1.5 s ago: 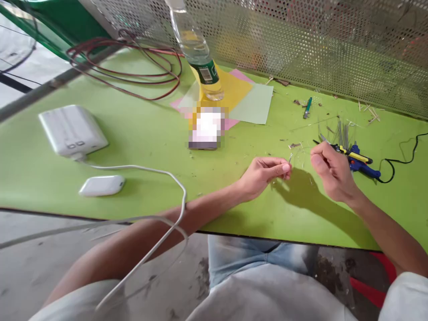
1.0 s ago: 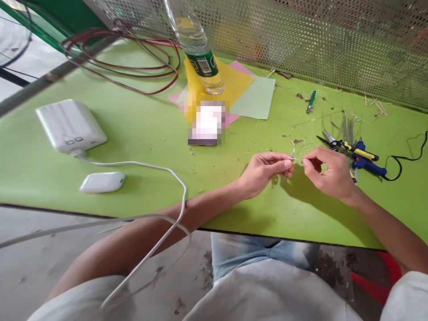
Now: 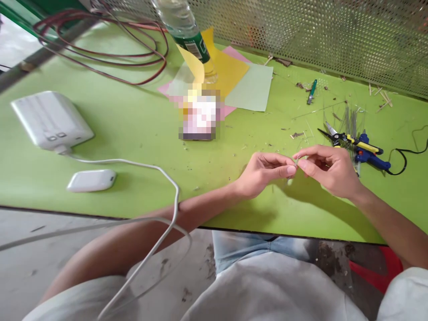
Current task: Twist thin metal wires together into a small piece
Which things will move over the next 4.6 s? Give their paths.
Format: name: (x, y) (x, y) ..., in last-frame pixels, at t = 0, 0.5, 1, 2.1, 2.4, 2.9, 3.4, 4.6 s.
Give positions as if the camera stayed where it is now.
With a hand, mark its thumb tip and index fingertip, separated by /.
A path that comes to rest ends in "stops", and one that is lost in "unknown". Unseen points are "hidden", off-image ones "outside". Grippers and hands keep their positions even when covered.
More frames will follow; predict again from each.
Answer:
small twisted metal wire piece: (295, 166) (294, 167) (294, 169) (295, 156) (296, 154) (297, 153) (296, 155) (294, 153)
left hand: (299, 170)/(294, 173) (299, 170)/(294, 174) (301, 176)/(294, 177) (289, 155)/(299, 150) (293, 157)/(296, 155) (291, 159)/(303, 152) (290, 159)/(299, 156) (285, 156)/(297, 152)
right hand: (297, 163)/(292, 163) (296, 165)/(289, 160) (296, 165)/(292, 169) (295, 159)/(291, 158) (297, 158)/(292, 157) (298, 157)/(292, 158) (296, 161)/(288, 163) (293, 166)/(291, 145)

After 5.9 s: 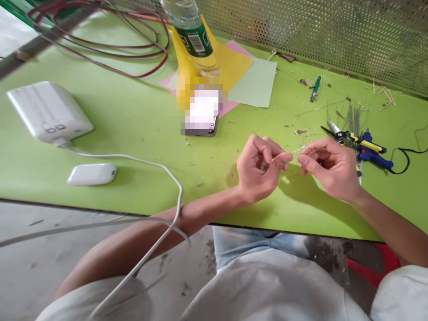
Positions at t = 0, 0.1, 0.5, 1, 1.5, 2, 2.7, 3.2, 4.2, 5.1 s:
left hand: (296, 160)/(269, 165) (295, 158)/(270, 165) (294, 157)/(270, 168) (296, 159)/(274, 168) (291, 153)/(296, 155) (296, 156)/(295, 159) (307, 159)/(292, 157) (309, 163)/(293, 160) (303, 158)/(299, 156) (294, 158)/(296, 163)
right hand: (291, 163)/(300, 158) (291, 165)/(298, 157) (297, 161)/(287, 161) (297, 160)/(290, 164) (296, 160)/(294, 165) (298, 161)/(295, 165) (298, 158)/(297, 165) (299, 161)/(298, 168) (300, 161)/(298, 161) (298, 171)/(291, 170)

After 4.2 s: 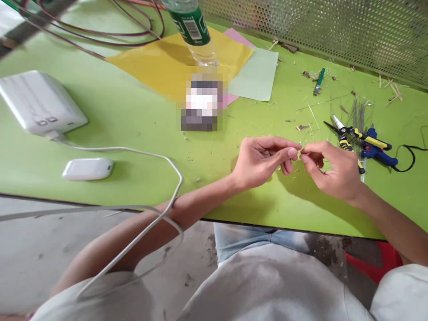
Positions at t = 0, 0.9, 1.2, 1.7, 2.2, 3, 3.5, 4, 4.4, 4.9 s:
small twisted metal wire piece: (299, 153) (299, 155) (298, 155) (304, 171) (309, 173) (299, 152) (309, 174) (306, 183) (305, 183) (306, 180)
left hand: (307, 154)/(301, 152) (297, 154)/(298, 159) (289, 157)/(296, 161) (301, 174)/(300, 179) (307, 177)/(306, 178) (313, 162)/(299, 163) (323, 190)/(301, 183) (318, 199)/(296, 188) (322, 195)/(300, 187) (315, 192)/(301, 187)
right hand: (303, 157)/(300, 157) (300, 168)/(293, 166) (300, 165)/(292, 166) (299, 172)/(307, 161) (299, 170)/(304, 168) (308, 169)/(307, 180) (316, 173)/(302, 172) (314, 186)/(300, 187) (307, 185)/(305, 185) (312, 179)/(306, 187)

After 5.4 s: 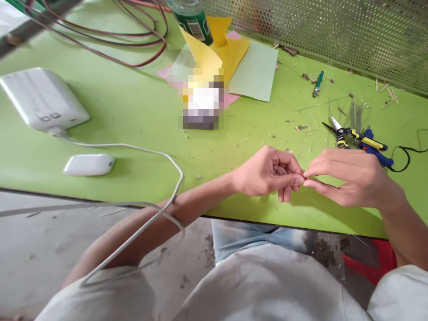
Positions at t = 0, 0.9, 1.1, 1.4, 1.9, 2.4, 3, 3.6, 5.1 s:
small twisted metal wire piece: (304, 178) (307, 171) (307, 171) (302, 162) (300, 158) (299, 156) (306, 158) (306, 169) (294, 147)
left hand: (323, 196)/(300, 186) (297, 173)/(302, 176) (294, 176)/(304, 181) (296, 164)/(298, 167) (293, 159)/(295, 163) (289, 164)/(300, 161) (317, 173)/(298, 166) (318, 186)/(299, 175) (304, 142)/(292, 144)
right hand: (307, 184)/(305, 185) (302, 173)/(314, 167) (300, 171)/(310, 159) (305, 159)/(304, 164) (301, 157)/(304, 164) (288, 154)/(306, 168) (307, 156)/(298, 154) (306, 175)/(304, 171) (303, 160)/(300, 158)

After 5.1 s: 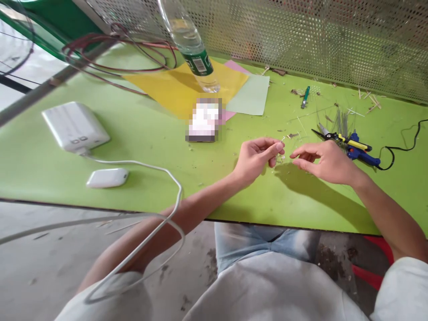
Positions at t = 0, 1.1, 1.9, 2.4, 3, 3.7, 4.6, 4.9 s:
small twisted metal wire piece: (282, 152) (281, 146) (294, 178) (292, 170) (293, 175) (292, 165) (291, 158) (287, 155)
left hand: (289, 146)/(281, 149) (284, 143)/(279, 145) (297, 187)/(291, 189) (295, 174)/(287, 179) (298, 183)/(289, 185) (296, 174)/(287, 176) (291, 157)/(288, 161) (293, 154)/(284, 161)
right hand: (292, 162)/(289, 162) (298, 147)/(292, 145) (295, 177)/(296, 177) (301, 172)/(296, 178) (294, 165)/(297, 169) (298, 163)/(298, 168) (296, 161)/(295, 163) (293, 157)/(295, 160)

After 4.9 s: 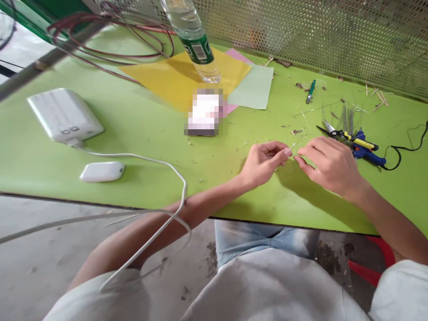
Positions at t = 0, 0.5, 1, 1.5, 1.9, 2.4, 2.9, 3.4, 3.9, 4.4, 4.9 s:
small twisted metal wire piece: (292, 152) (294, 154) (296, 164) (289, 157) (291, 151) (296, 161) (298, 163) (295, 157) (292, 157) (295, 152) (296, 152)
left hand: (299, 152)/(289, 158) (299, 157)/(288, 163) (292, 167)/(292, 174) (289, 164)/(287, 169) (294, 152)/(288, 160) (300, 164)/(289, 170) (297, 170)/(293, 177) (296, 153)/(289, 162) (292, 152)/(287, 161) (304, 156)/(292, 158) (303, 162)/(296, 157)
right hand: (298, 154)/(300, 158) (300, 154)/(298, 156) (296, 156)/(296, 161) (291, 168)/(280, 169) (292, 166)/(278, 163) (300, 163)/(298, 166) (304, 157)/(305, 160) (301, 155)/(302, 160) (297, 157)/(298, 161) (299, 155)/(299, 159) (299, 155)/(300, 158)

